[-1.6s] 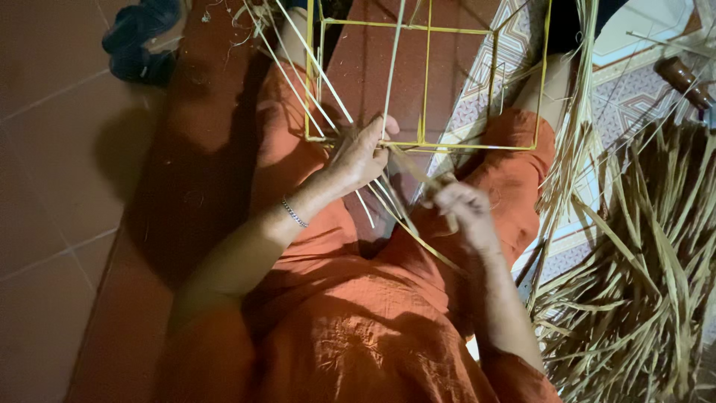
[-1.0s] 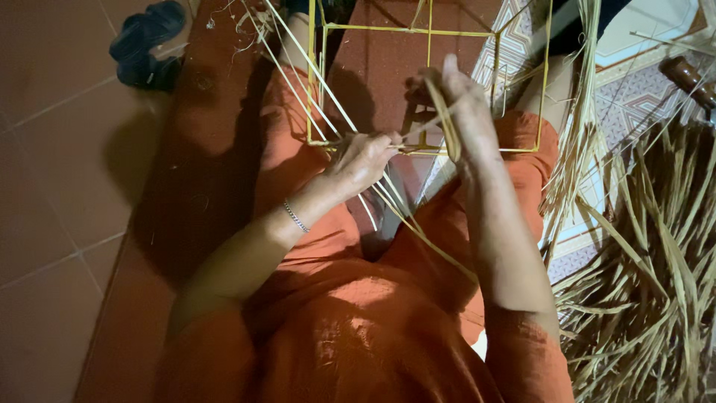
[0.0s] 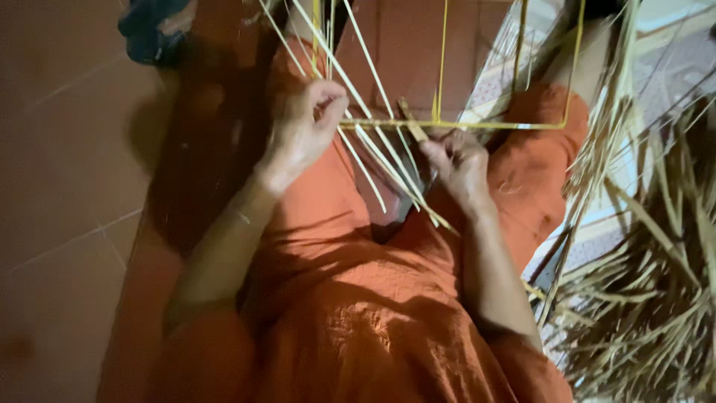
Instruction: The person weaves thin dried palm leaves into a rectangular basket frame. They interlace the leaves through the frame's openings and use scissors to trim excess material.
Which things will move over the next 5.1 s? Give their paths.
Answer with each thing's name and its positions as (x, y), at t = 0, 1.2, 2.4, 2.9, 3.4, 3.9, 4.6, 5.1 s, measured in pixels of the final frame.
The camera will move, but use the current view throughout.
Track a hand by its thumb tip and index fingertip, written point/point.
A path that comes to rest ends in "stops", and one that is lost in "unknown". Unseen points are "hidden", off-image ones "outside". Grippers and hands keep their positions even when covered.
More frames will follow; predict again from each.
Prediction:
yellow wire basket frame: (442, 39) (438, 37) (433, 19) (425, 16) (428, 25) (437, 22) stops
flat tan dried leaf strip: (415, 128) (414, 127) (457, 149) stops
thin pale splint: hidden hidden hidden hidden (594, 136) (578, 238) (540, 191) (540, 167)
bundle of pale splints: (610, 95) (610, 95) (610, 95) (610, 95) (610, 95) (619, 102) (637, 115) (603, 90)
left hand: (345, 99)/(340, 88) (352, 68)/(348, 80) (386, 137)/(385, 129) (399, 146)/(400, 139) (405, 155)/(406, 149) (432, 165)/(434, 158) (484, 211)/(474, 225) (464, 207)/(475, 212)
right hand: (423, 143)/(437, 153) (414, 139)/(426, 146) (558, 146)/(558, 155) (585, 143)/(588, 138) (589, 162)/(590, 162) (566, 347)/(563, 341) (430, 283)/(423, 267) (578, 131)/(590, 122)

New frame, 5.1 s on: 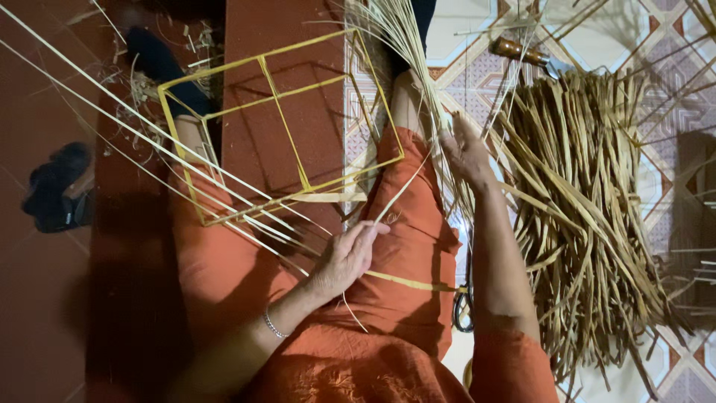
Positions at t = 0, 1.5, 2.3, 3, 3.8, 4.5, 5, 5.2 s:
yellow wire basket frame: (281, 118) (281, 118) (274, 100) (277, 108) (283, 107) (280, 104) stops
flat tan dried leaf strip: (329, 197) (300, 197) (309, 202) (274, 166) (263, 142) (289, 206) (284, 203) (283, 202)
thin pale splint: (414, 176) (190, 117) (215, 111) (214, 133) (219, 139) (226, 132) (204, 144) (197, 150)
bundle of pale splints: (431, 101) (404, 105) stops
left hand: (375, 233)/(388, 232) (261, 148)/(264, 140) (263, 139)/(264, 137) (281, 156)/(274, 154) (296, 174)/(298, 166) (297, 180)/(298, 182) (287, 180)/(290, 171) (290, 178)/(295, 168)
right hand: (441, 131)/(448, 120) (340, 195)/(344, 185) (357, 207)/(360, 203) (335, 118)/(320, 138) (322, 181)/(321, 180) (297, 211)/(315, 190) (312, 204)/(319, 203) (315, 204)/(322, 202)

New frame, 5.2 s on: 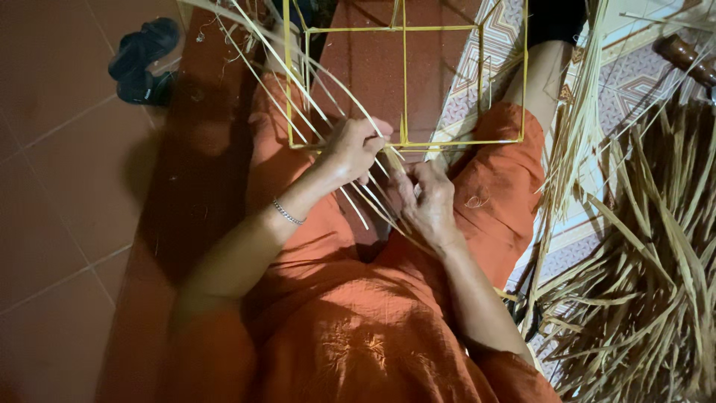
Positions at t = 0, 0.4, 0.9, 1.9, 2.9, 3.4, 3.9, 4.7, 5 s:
flat tan dried leaf strip: (395, 162) (414, 159) (480, 82) (402, 156) (420, 135) (446, 134) (427, 158) (443, 128) (430, 155)
thin pale splint: (331, 76) (368, 55) (395, 44) (363, 53) (345, 71) stops
left hand: (383, 138)/(390, 130) (393, 155)/(396, 124) (385, 149)/(388, 125) (392, 150)/(389, 125) (371, 145)/(359, 115) (390, 145)/(407, 129) (404, 151)/(410, 148) (411, 153)/(421, 139) (408, 149)/(415, 148)
right hand: (399, 174)/(406, 175) (426, 172)/(436, 161) (415, 107)/(415, 91) (407, 171)/(413, 167) (432, 123)/(466, 112) (458, 110)/(476, 96) (427, 172)/(431, 171) (442, 116)/(455, 103) (438, 155)/(448, 159)

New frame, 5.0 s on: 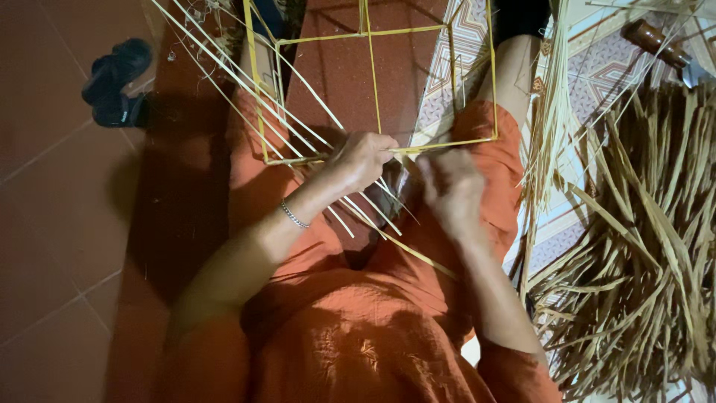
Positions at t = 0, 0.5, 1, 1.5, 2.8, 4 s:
yellow wire basket frame: (371, 62) (376, 66) (353, 70) (359, 72) (358, 72) (369, 74)
flat tan dried leaf strip: (407, 162) (417, 176) (427, 191) stops
thin pale splint: hidden hidden hidden (549, 142) (554, 136) (409, 93)
left hand: (391, 154)/(397, 152) (372, 156)/(385, 138) (384, 152)/(392, 152) (391, 157)/(396, 152) (385, 157)/(390, 155) (397, 133)/(398, 138)
right hand: (420, 158)/(430, 161) (422, 194)/(422, 192) (497, 190)/(494, 195) (532, 173)/(536, 178) (540, 174)/(545, 172) (425, 218)/(427, 214)

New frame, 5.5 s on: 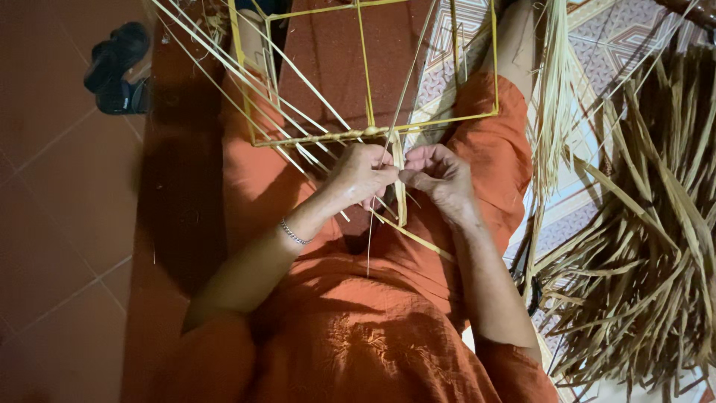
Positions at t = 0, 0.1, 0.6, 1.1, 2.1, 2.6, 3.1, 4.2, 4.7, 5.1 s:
flat tan dried leaf strip: (399, 179) (400, 179) (387, 151) (394, 154) (407, 153) (419, 143) (423, 134) (431, 148) (449, 145) (417, 144)
thin pale splint: (412, 73) (409, 72) (395, 74) (419, 72) (378, 45) (400, 46) (322, 46) (400, 49) (385, 45) (380, 46)
left hand: (395, 170)/(393, 174) (398, 173)/(390, 180) (377, 176)/(373, 182) (399, 181)/(391, 186) (388, 88)/(390, 89) (397, 118)/(397, 117) (399, 130)/(393, 126) (394, 130)/(398, 136) (395, 129)/(398, 128) (392, 142)/(410, 119)
right hand: (408, 178)/(411, 159) (406, 175)/(414, 161) (440, 155)/(443, 139) (397, 170)/(394, 179) (420, 169)/(424, 172) (443, 145)/(439, 158) (454, 104)/(445, 119) (399, 161)/(410, 151) (402, 157)/(406, 160) (424, 147)/(436, 154)

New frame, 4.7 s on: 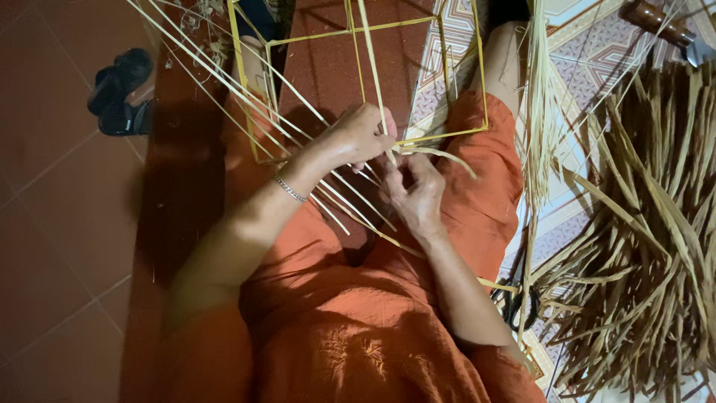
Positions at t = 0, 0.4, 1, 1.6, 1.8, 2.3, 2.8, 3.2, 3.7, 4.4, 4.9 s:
yellow wire basket frame: (357, 58) (359, 59) (359, 59) (358, 59) (359, 59) (357, 61) (355, 58) (352, 60) (353, 61) (342, 68) (341, 69)
flat tan dried leaf strip: (436, 153) (405, 154) (407, 137) (414, 158) (416, 156) (411, 136) (412, 141) (411, 155) (408, 157) (409, 172) (409, 172)
thin pale splint: (371, 62) (365, 62) (411, 59) (415, 65) (396, 62) (390, 59) (375, 56) (413, 69) (329, 55) stops
left hand: (385, 140)/(388, 139) (383, 153)/(400, 130) (388, 147)/(395, 129) (394, 151)/(398, 149) (391, 150)/(397, 149) (391, 156)/(397, 135) (401, 142)/(405, 133) (390, 142)/(402, 137) (358, 120)/(353, 94) (387, 144)/(397, 145) (392, 147)/(396, 145)
right hand: (393, 166)/(398, 169) (414, 156)/(425, 162) (406, 113)/(421, 111) (406, 175)/(422, 153) (422, 167)/(430, 151) (422, 123)/(435, 118) (416, 130)/(435, 119) (431, 148)/(438, 141) (410, 160)/(414, 155) (452, 176)/(451, 180) (523, 169)/(526, 175)

